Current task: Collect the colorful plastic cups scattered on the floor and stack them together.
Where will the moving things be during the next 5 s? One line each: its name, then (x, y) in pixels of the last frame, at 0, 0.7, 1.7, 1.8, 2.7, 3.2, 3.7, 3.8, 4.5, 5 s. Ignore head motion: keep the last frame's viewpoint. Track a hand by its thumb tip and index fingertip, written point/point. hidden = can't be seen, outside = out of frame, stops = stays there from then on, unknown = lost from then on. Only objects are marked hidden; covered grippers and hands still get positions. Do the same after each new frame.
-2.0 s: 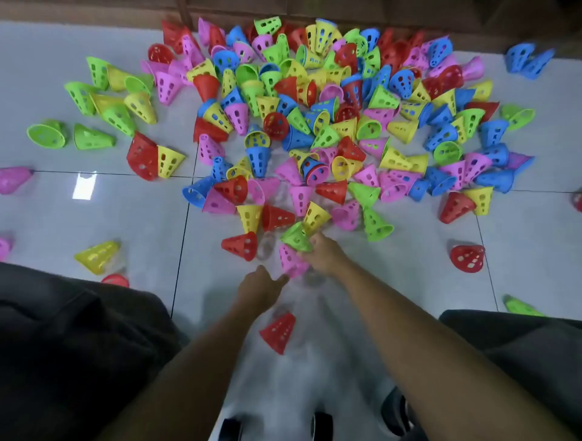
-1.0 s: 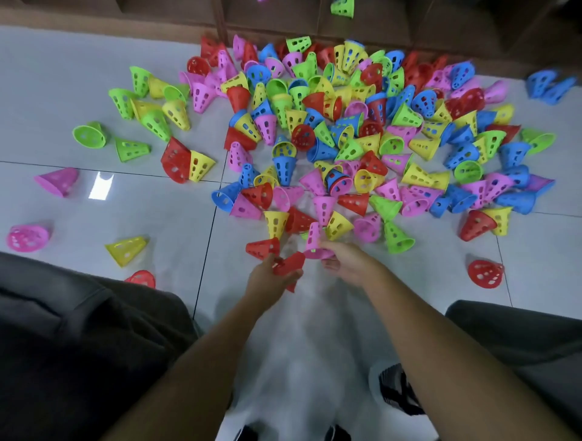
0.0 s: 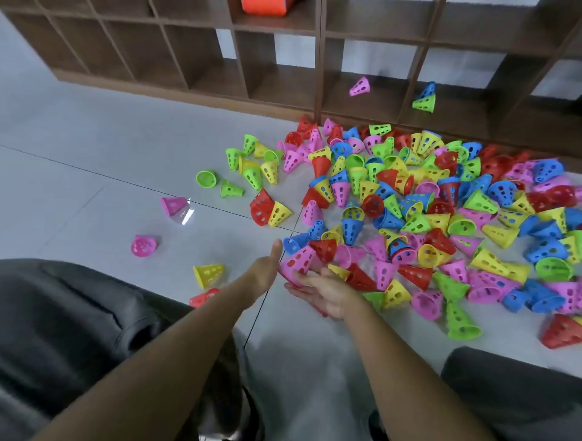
pink plastic cup: (297, 264) (266, 280) (248, 295) (248, 295) hidden hidden hidden hidden hidden hidden
red plastic cup: (204, 298) (204, 298) (260, 275) (270, 274) (268, 297) (268, 297) (268, 297) (268, 297) hidden hidden
red plastic cup: (318, 300) (318, 300) (318, 300) (318, 300) (318, 300) (312, 296) (267, 284) (264, 288) (246, 287) hidden
yellow plastic cup: (208, 275) (208, 275) (208, 275) (208, 275) (208, 275) (208, 275) (209, 276) (208, 275) (243, 263) (250, 285)
left hand: (278, 238)/(279, 265) (196, 291)/(185, 301) (252, 276)/(247, 272) (257, 279)/(251, 266) (236, 282)/(249, 269) (223, 269)/(225, 253) (214, 276)/(211, 263) (213, 272)/(209, 261) (239, 261)/(241, 248) (247, 287)/(251, 273)
right hand: (292, 277)/(294, 267) (266, 292)/(276, 276) (287, 287)/(305, 270) (293, 282)/(307, 270) (309, 297)/(319, 286) (309, 308)/(315, 288) (259, 286)/(274, 277) (256, 291)/(273, 280) (260, 284)/(274, 277) (323, 281)/(347, 279)

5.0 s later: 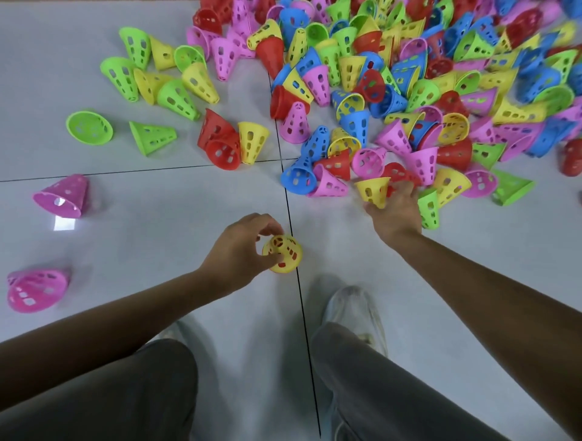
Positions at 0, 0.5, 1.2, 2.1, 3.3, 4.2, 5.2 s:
yellow plastic cup: (373, 191) (366, 192) (277, 254) (225, 246) hidden hidden hidden
pink plastic cup: (37, 289) (37, 289) hidden (113, 242) (232, 245) (232, 245) hidden
pink plastic cup: (63, 196) (63, 196) (63, 196) (63, 196) (63, 196) (69, 193) (200, 213)
blue plastic cup: (299, 177) (299, 177) (299, 177) (299, 177) (285, 179) (260, 206) (216, 251)
left hand: (284, 259)/(281, 236) (233, 258)/(231, 242) (96, 254)/(64, 225) (135, 271)/(106, 228) (196, 234)/(185, 211) (85, 209)/(52, 187) (208, 228)/(193, 200)
right hand: (366, 205)/(394, 189) (359, 207)/(378, 196) (284, 255)/(280, 232) (235, 275)/(232, 236) (290, 198)/(281, 165) (260, 191)/(276, 191) (223, 259)/(230, 217)

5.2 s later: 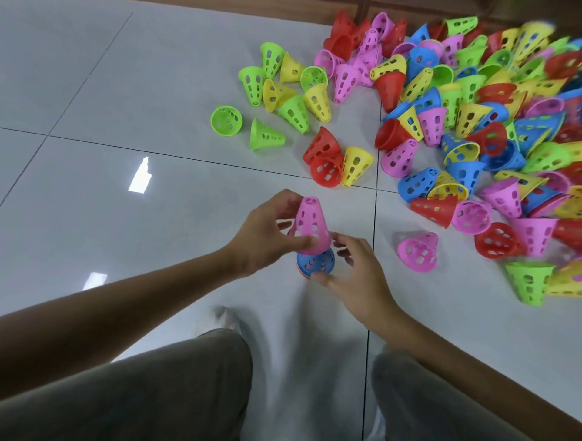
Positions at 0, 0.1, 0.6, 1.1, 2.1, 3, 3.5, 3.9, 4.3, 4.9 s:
pink plastic cup: (311, 226) (316, 239) (319, 261) (319, 261) hidden hidden hidden hidden hidden hidden
pink plastic cup: (419, 252) (419, 252) (418, 246) (386, 233) (310, 205) (288, 161) (288, 161) hidden hidden hidden
green plastic cup: (266, 135) (266, 135) (266, 135) (266, 135) (258, 131) (266, 136) (294, 127) (295, 163) (291, 165) hidden
red plastic cup: (326, 171) (326, 171) (326, 171) (326, 171) (326, 171) (326, 171) (335, 173) (338, 190) (340, 139) (290, 163)
left hand: (315, 243)/(307, 213) (317, 255)/(316, 222) (310, 260)/(322, 221) (266, 172)/(261, 159) (257, 151)/(261, 129) (265, 158)/(265, 133) (302, 155)/(307, 139) (296, 188)/(307, 163) (274, 139)/(274, 126) (240, 112)/(235, 114)
right hand: (314, 273)/(328, 235) (338, 269)/(345, 234) (408, 248)/(420, 229) (372, 212)/(380, 209) (309, 229)/(327, 204) (327, 165)/(332, 147) (327, 180)/(334, 168) (326, 184)/(351, 172) (325, 140)/(348, 128) (286, 180)/(300, 157)

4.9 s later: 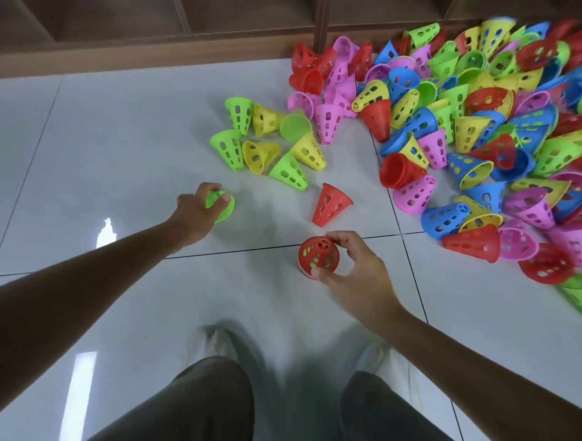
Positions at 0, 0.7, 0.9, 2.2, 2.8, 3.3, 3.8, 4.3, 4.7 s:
green plastic cup: (219, 205) (299, 208) (320, 214) hidden hidden hidden hidden hidden hidden
yellow plastic cup: hidden (359, 301) (367, 284) (317, 263) (317, 263) (317, 263) hidden hidden hidden
green plastic cup: (288, 172) (288, 172) (288, 172) (288, 172) (291, 180) (325, 231) (310, 260) hidden hidden
red plastic cup: (331, 204) (331, 204) (331, 204) (352, 232) (364, 236) (406, 218) (330, 237) (314, 244) (279, 200)
left hand: (230, 194)/(220, 192) (305, 214)/(302, 181) (329, 224)/(323, 181) (284, 180)/(285, 155) (274, 184)/(277, 166) (306, 242)/(315, 214) (300, 261)/(305, 243) (260, 214)/(258, 204) (199, 166)/(198, 155)
right hand: (315, 272)/(325, 241) (354, 285)/(376, 276) (362, 275)/(379, 268) (340, 264)/(335, 234) (377, 254)/(381, 213) (388, 229)/(407, 222) (321, 264)/(338, 227) (302, 262)/(318, 227) (266, 226)/(288, 186)

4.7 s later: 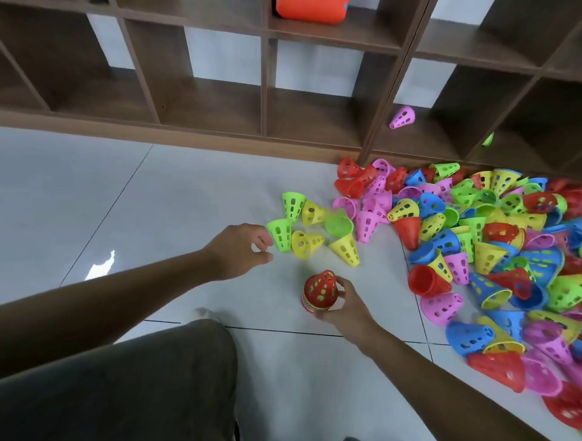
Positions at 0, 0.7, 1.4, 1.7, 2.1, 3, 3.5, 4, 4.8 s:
yellow plastic cup: (306, 243) (306, 243) (310, 243) (325, 233) (322, 277) hidden hidden hidden hidden
yellow plastic cup: (345, 249) (345, 249) (336, 250) (352, 260) (367, 272) (316, 266) (309, 260) hidden hidden
green plastic cup: (280, 234) (291, 233) (301, 205) (301, 205) (301, 205) (262, 244) (288, 219) (311, 258) (313, 264)
green plastic cup: (338, 224) (338, 224) (338, 224) (338, 224) (338, 224) (338, 224) (338, 224) (340, 237) (341, 238)
left hand: (271, 255)/(269, 245) (303, 225)/(303, 216) (311, 253)/(302, 241) (334, 241)/(327, 230) (325, 290)/(328, 264) (253, 262)/(260, 238) (291, 224)/(289, 218) (311, 272)/(315, 250) (290, 240)/(286, 235)
right hand: (311, 315)/(331, 279) (356, 248)/(360, 228) (335, 263)/(347, 247) (350, 268)/(357, 261) (369, 283)/(378, 271) (313, 277)/(317, 261) (337, 232)/(341, 219) (337, 250)/(338, 230) (345, 235)/(358, 227)

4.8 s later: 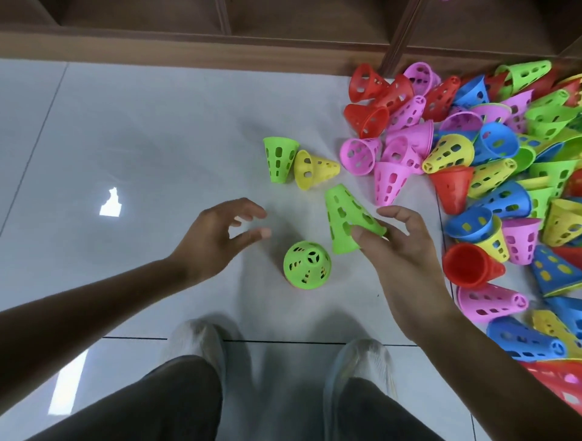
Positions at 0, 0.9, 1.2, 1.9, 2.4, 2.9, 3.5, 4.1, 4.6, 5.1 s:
green plastic cup: (350, 220) (307, 264) (307, 264) (307, 264) (307, 264) (307, 264) hidden hidden hidden hidden
green plastic cup: (280, 157) (292, 152) (287, 136) (303, 139) (271, 156) (259, 185) (276, 218) (308, 265) stops
yellow plastic cup: (315, 170) (315, 170) (315, 170) (324, 189) (351, 205) (348, 231) (307, 268) hidden hidden hidden
left hand: (271, 230)/(265, 219) (282, 177)/(288, 124) (286, 162)/(273, 115) (299, 154)/(302, 126) (268, 166)/(262, 131) (265, 193)/(259, 180) (282, 240)/(276, 217) (312, 285)/(312, 241) (333, 221)/(333, 214) (363, 165)/(368, 137)
right hand: (356, 230)/(379, 211) (303, 286)/(325, 220) (341, 217)/(338, 198) (330, 208)/(331, 178) (352, 220)/(355, 194) (351, 259)/(355, 218) (306, 277)/(312, 231) (384, 238)/(387, 204) (395, 197)/(403, 163) (400, 199)/(406, 169)

